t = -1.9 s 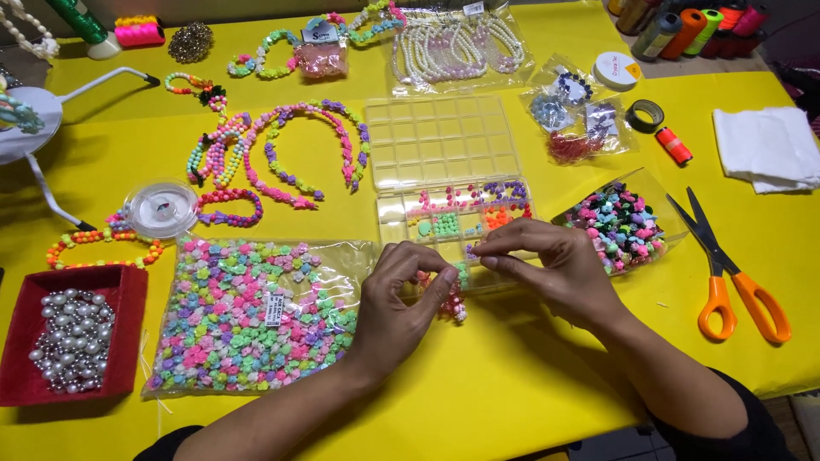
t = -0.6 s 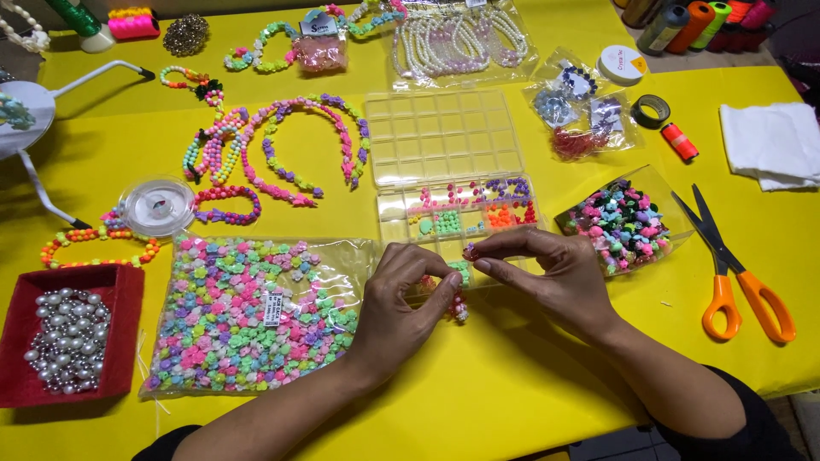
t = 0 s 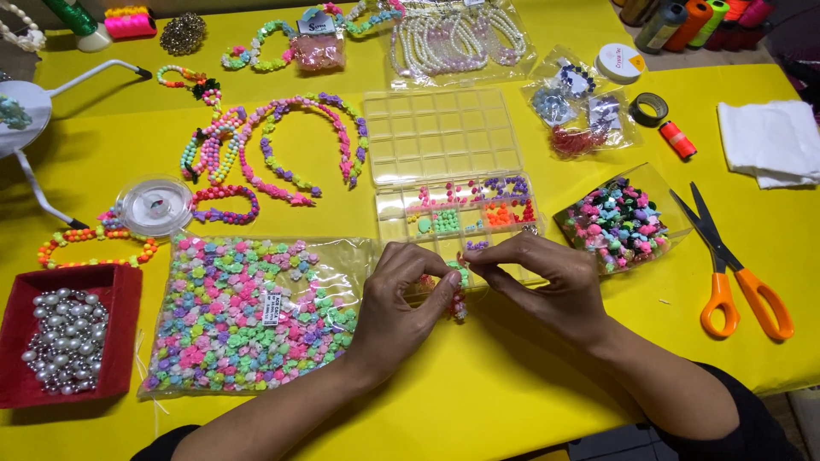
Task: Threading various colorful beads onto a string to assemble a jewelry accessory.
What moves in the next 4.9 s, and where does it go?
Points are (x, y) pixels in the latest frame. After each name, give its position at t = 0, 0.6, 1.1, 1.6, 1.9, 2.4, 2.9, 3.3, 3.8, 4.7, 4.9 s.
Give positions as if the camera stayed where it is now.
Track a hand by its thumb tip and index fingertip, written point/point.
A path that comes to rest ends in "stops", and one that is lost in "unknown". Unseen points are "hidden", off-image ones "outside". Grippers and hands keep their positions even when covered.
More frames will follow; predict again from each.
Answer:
right hand: (475, 270)/(463, 256) (494, 259)/(486, 257) (477, 279)/(468, 276) (477, 280)/(473, 276) (471, 277)/(473, 275) (488, 272)/(481, 273) (475, 253)/(473, 248) (474, 262)/(470, 254) stops

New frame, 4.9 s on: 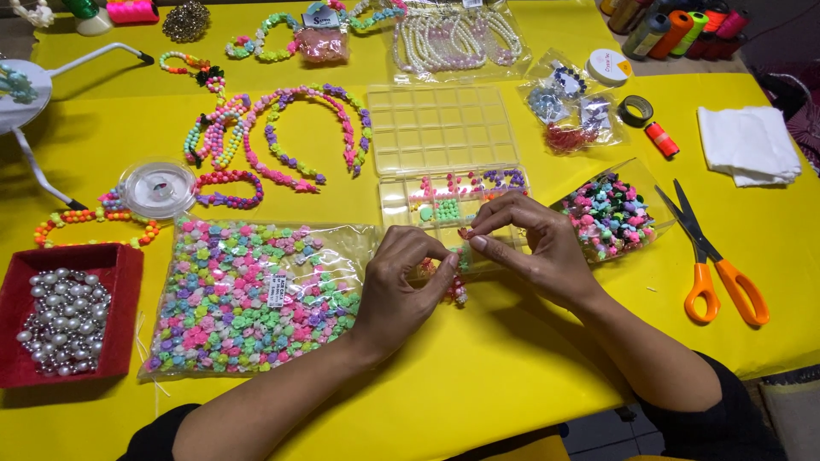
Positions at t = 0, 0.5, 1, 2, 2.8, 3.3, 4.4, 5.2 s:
small red bead: (464, 233) (462, 237) (458, 253) (466, 257) hidden hidden hidden hidden
left hand: (451, 259)/(454, 262) (452, 259)/(454, 263) (453, 260)/(455, 263) (460, 267)/(459, 265) (456, 265)/(458, 263) (457, 266)/(462, 264) (460, 263)/(463, 262) (450, 218)/(447, 221)
right hand: (474, 242)/(472, 236) (473, 248)/(470, 240) (468, 260)/(466, 251) (476, 257)/(470, 254) (473, 263)/(471, 244) (474, 266)/(468, 254) (475, 255)/(471, 252) (571, 199)/(563, 190)

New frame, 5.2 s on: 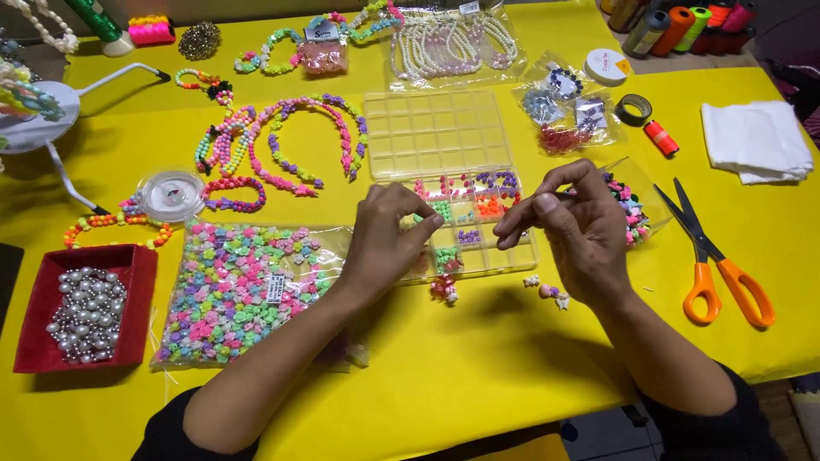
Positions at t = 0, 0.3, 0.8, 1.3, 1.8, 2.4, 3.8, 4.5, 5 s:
string of red and pink beads: (443, 287) (468, 256) (447, 232) (448, 221) (398, 195) (381, 190) (382, 159) (392, 183) (409, 186)
left hand: (437, 219)/(435, 222) (465, 206)/(469, 224) (513, 156)/(524, 153) (517, 162)/(525, 156) (425, 85)/(429, 84) (371, 62)/(380, 70) (414, 90)/(415, 103) (421, 116)/(422, 123) (438, 143)/(437, 157)
right hand: (544, 199)/(537, 190) (556, 162)/(560, 156) (597, 68)/(608, 57) (562, 67)/(573, 55) (445, 110)/(365, 173) (404, 195)/(355, 185) (627, 194)/(600, 194) (635, 158)/(619, 152) (636, 151)/(622, 143)

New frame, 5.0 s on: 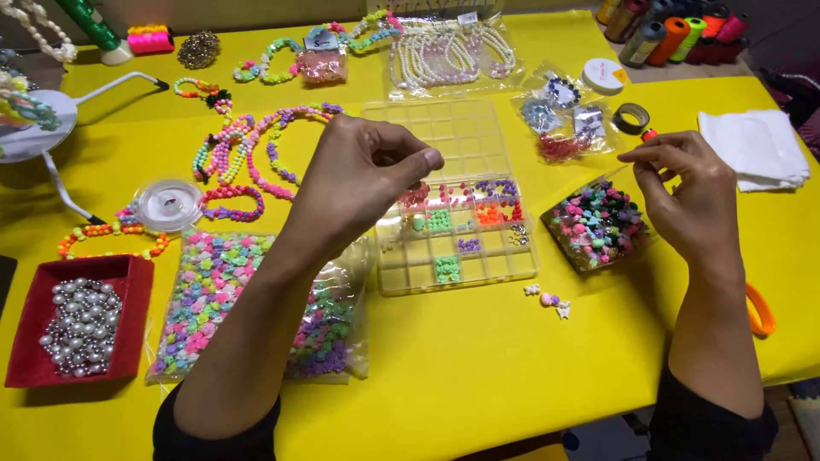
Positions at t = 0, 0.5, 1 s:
string of red and pink beads: (413, 199) (421, 256) (419, 256)
left hand: (442, 156)/(441, 169) (430, 189)/(424, 199) (421, 182)/(418, 185)
right hand: (638, 162)/(624, 154) (738, 178)/(731, 161) (768, 434)/(814, 455)

